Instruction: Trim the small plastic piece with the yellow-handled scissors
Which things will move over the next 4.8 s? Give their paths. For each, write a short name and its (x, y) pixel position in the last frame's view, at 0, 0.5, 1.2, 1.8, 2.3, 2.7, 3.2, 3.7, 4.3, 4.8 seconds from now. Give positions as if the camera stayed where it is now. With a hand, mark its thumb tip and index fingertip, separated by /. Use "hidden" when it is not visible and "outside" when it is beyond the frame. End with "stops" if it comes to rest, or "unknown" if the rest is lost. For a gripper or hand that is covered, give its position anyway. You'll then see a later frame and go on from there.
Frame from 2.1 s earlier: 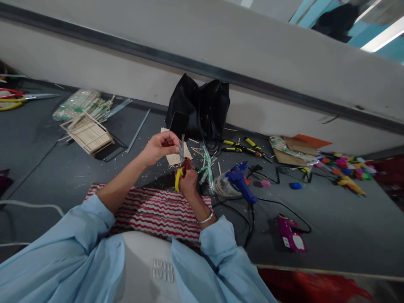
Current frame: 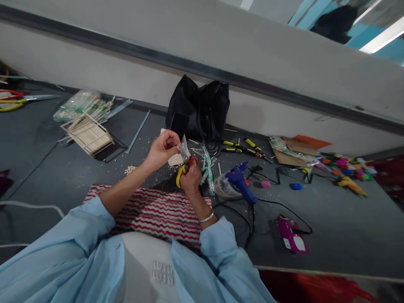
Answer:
left hand: (183, 148)/(177, 142) (181, 148)/(177, 141) (182, 145)/(176, 138) (179, 144)/(177, 137) (178, 146)/(178, 138) (181, 145)/(177, 140) (183, 143)/(182, 144) (183, 144)/(179, 148) stops

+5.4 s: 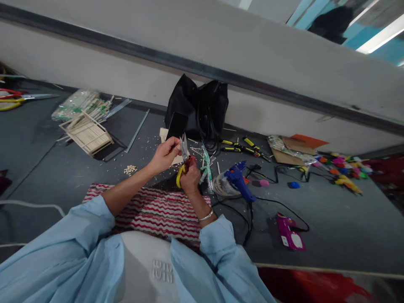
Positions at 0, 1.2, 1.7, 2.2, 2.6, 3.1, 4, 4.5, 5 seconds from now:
yellow and red handled scissors: (186, 160) (185, 160) (185, 160) (187, 158) (193, 159) (195, 158) (193, 158) (191, 161) (188, 160)
left hand: (182, 145)/(180, 149) (183, 146)/(182, 150) (182, 146)/(181, 150) (182, 145)/(180, 148) (179, 144)/(179, 147) (136, 165)/(136, 167) (174, 159)/(176, 160) (184, 145)/(181, 145) (186, 146)/(183, 142)

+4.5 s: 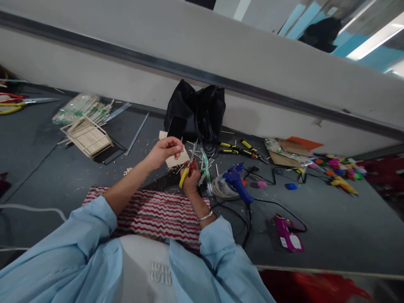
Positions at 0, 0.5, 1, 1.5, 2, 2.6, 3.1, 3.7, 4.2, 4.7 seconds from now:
small pale stick piece: (182, 149) (184, 149) (180, 146) (180, 146) (180, 147) (179, 147) (178, 147) (182, 146) (178, 146) (177, 143)
left hand: (183, 148)/(181, 147) (185, 149)/(182, 145) (182, 147)/(177, 140) (182, 149)/(178, 141) (181, 149)/(176, 142) (180, 149)/(175, 140) (180, 149)/(175, 140) (181, 147)/(174, 139) stops

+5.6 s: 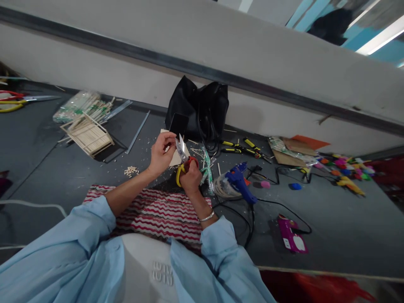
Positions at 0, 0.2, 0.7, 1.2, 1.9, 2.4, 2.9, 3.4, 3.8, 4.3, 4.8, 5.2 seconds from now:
left hand: (175, 144)/(174, 137) (176, 144)/(178, 140) (179, 145)/(179, 141) (182, 141)/(181, 138) (183, 143)/(176, 134) (185, 146)/(178, 137) (184, 148)/(177, 140) (184, 147)/(177, 139) (180, 145)/(176, 135) (178, 149)/(175, 136) stops

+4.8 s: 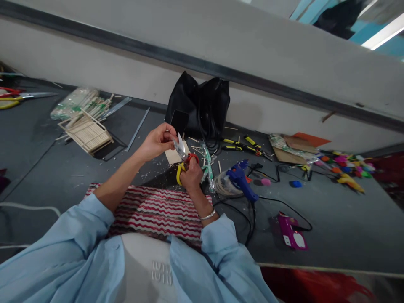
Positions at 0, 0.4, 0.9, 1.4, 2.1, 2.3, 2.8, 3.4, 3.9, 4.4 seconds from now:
left hand: (177, 147)/(173, 135) (179, 146)/(174, 135) (179, 146)/(175, 133) (178, 145)/(174, 134) (181, 142)/(177, 131) (179, 140)/(176, 130) (177, 143)/(177, 131) (177, 144)/(179, 130) stops

